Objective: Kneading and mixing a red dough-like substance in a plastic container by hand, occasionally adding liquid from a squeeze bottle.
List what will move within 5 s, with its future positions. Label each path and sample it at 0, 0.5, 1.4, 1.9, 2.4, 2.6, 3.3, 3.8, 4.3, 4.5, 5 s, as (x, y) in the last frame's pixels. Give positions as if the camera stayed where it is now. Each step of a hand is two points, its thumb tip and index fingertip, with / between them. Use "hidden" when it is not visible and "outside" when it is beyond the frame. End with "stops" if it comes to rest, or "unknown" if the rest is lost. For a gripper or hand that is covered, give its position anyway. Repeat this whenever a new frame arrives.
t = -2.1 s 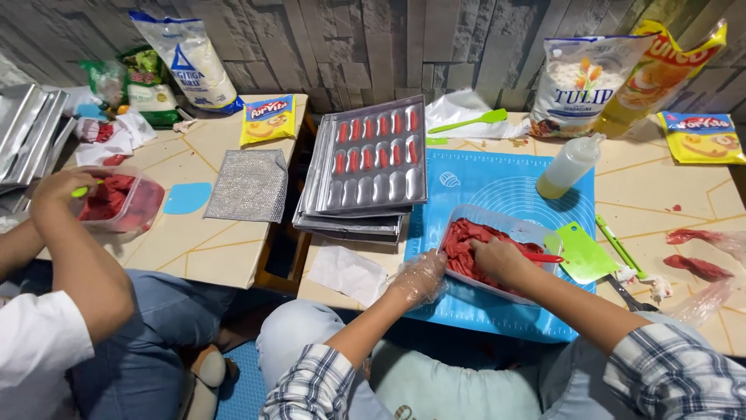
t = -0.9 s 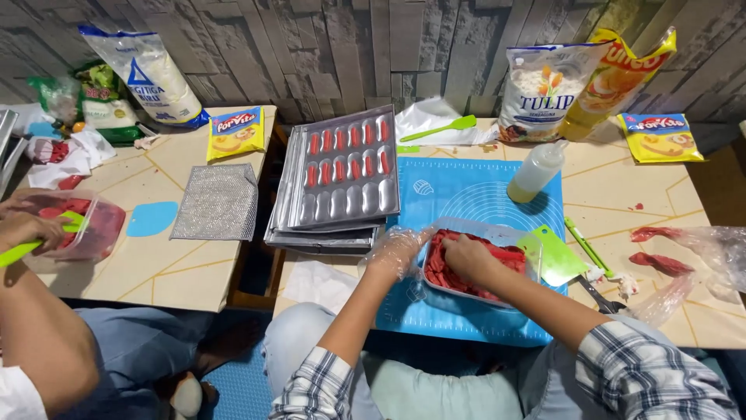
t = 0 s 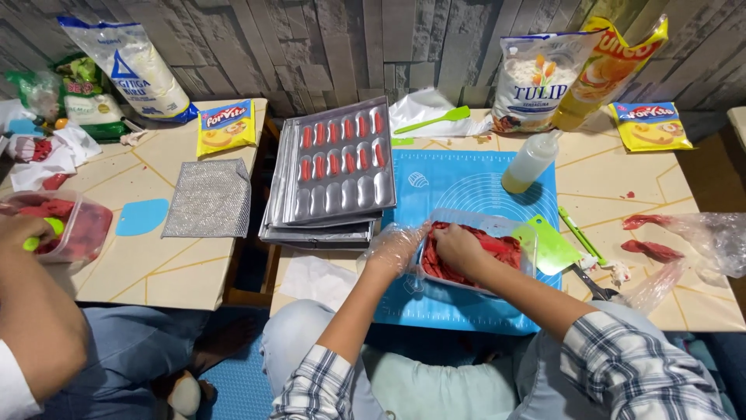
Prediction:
red spatula: (515, 233) (508, 230) (520, 235) (527, 238) (513, 260) (507, 270) hidden hidden (556, 220) (572, 223) (572, 223)
left hand: (414, 272)/(427, 228) (424, 276)/(425, 224) (421, 271)/(422, 226) (438, 311)/(446, 272) (415, 292)/(430, 265) (398, 272)/(414, 247) (405, 253)/(418, 236) (437, 268)/(423, 237) (444, 272)/(426, 267) (457, 278)/(440, 275) (474, 272)/(466, 261)
right hand: (443, 241)/(442, 238) (459, 232)/(449, 230) (457, 241)/(442, 234) (474, 231)/(458, 226) (524, 257)/(505, 247) (500, 280)/(486, 273) (465, 258)/(439, 244) (461, 245)/(443, 238) (549, 225)/(539, 212) (553, 211)/(550, 198) (545, 148)/(555, 135)

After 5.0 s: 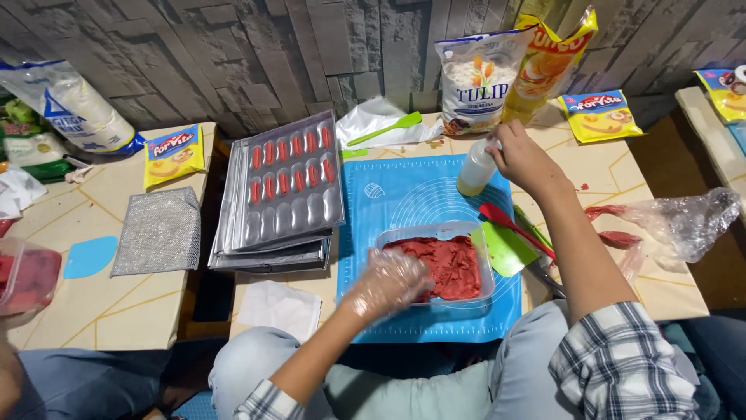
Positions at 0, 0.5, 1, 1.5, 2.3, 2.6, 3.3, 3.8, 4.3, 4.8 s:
translucent squeeze bottle: (478, 167) (464, 173) (469, 172) (470, 169) (470, 180) (465, 185) (490, 227) (481, 324) (485, 319) (489, 317)
left hand: (425, 283)/(418, 272) (492, 166)/(483, 143) (492, 177)/(488, 154) (501, 175)/(482, 159) (490, 190)/(469, 160) (473, 200)/(456, 165) (466, 202)/(503, 202) (467, 317)/(487, 312) (457, 317)/(493, 315) (467, 324)/(493, 316)
right hand: (488, 151)/(497, 137) (472, 152)/(481, 149) (479, 148)/(490, 151) (479, 146)/(491, 161) (500, 154)/(507, 156) (490, 151)/(478, 153) (512, 153)/(510, 162) (483, 263)/(490, 272) (463, 271)/(464, 262) (462, 271)/(463, 263)

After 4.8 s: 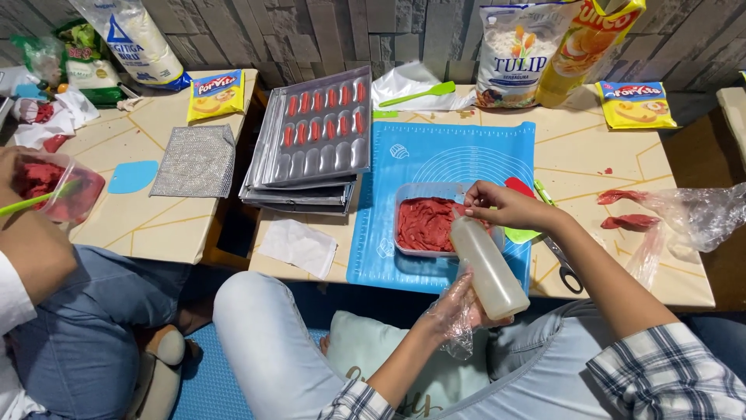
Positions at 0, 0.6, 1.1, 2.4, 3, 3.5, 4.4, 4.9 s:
translucent squeeze bottle: (487, 267) (499, 261) (502, 259) (503, 255) (499, 248) stops
left hand: (465, 268)/(491, 267) (506, 272)/(501, 260) (501, 260)/(510, 258) (503, 251)/(522, 254) (494, 244)/(515, 247) (485, 241)/(508, 244) stops
right hand: (468, 213)/(470, 208) (470, 210)/(473, 206) (469, 215)/(473, 211) (461, 216)/(465, 213) (456, 208)/(460, 205) (446, 207)/(453, 206) stops

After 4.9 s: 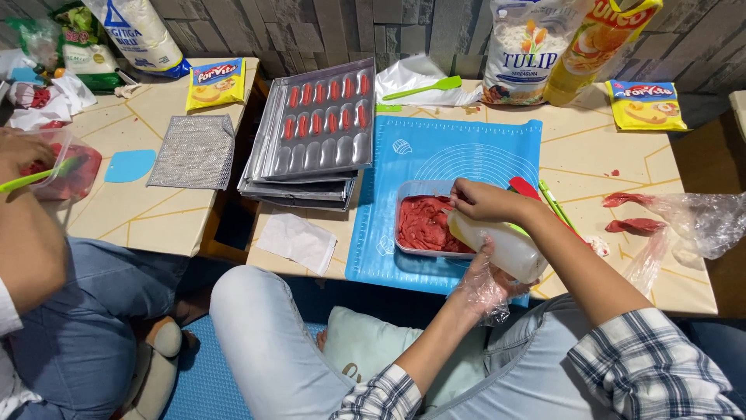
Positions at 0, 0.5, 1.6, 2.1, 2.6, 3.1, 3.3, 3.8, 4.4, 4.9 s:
red dough: (428, 223) (428, 223) (428, 223) (428, 223) (428, 223) (428, 223) (428, 223) (428, 223) (448, 222) (435, 227)
translucent squeeze bottle: (497, 244) (498, 244) (455, 265) (241, 250) (213, 219) (98, 210) (92, 207) (18, 115) stops
left hand: (486, 236)/(510, 241) (489, 234)/(513, 241) (472, 267)/(472, 256) (326, 241)/(292, 223) (278, 215)/(238, 205) (173, 213)/(135, 209) (165, 210)/(121, 207) (261, 234)/(249, 223) (425, 237)/(428, 205) (436, 181)/(427, 172)
right hand: (452, 200)/(459, 202) (453, 200)/(460, 202) (455, 209)/(462, 207) (450, 200)/(453, 198) (462, 200)/(458, 194) (463, 200)/(456, 193) (456, 199)/(451, 193) (468, 191)/(470, 187) (488, 200)/(490, 189) (480, 230)/(492, 235)

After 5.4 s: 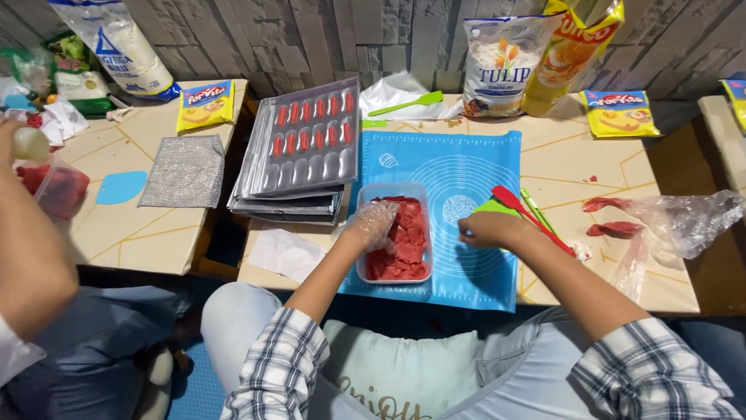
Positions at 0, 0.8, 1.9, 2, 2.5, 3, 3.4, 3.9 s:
left hand: (393, 257)/(394, 211) (401, 263)/(404, 227) (400, 257)/(410, 225) (402, 255)/(407, 229) (399, 233)/(405, 226) (420, 256)/(417, 217) (425, 244)/(415, 221) (411, 229)/(411, 224)
right hand: (463, 237)/(467, 236) (478, 223)/(478, 222) (475, 227)/(474, 223) (473, 226)/(473, 224) (464, 222)/(465, 220) (464, 222)/(464, 219) (463, 224)/(464, 220) (458, 225)/(458, 221)

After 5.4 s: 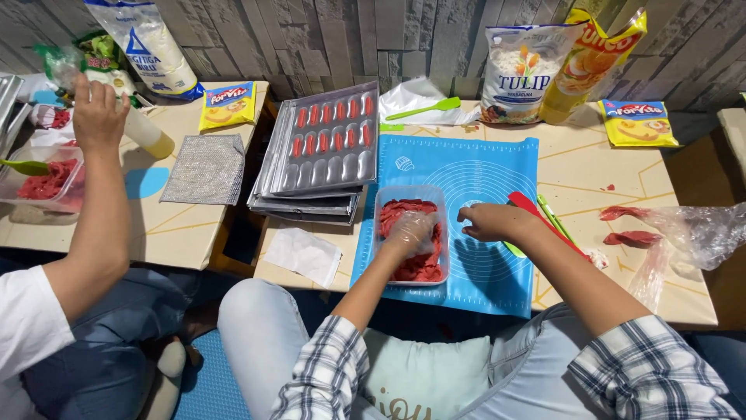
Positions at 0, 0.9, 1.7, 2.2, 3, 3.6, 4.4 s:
left hand: (429, 249)/(432, 228) (421, 222)/(424, 218) (414, 254)/(407, 207) (421, 241)/(408, 211) (413, 222)/(406, 221) (438, 235)/(421, 213) (423, 220)/(416, 215)

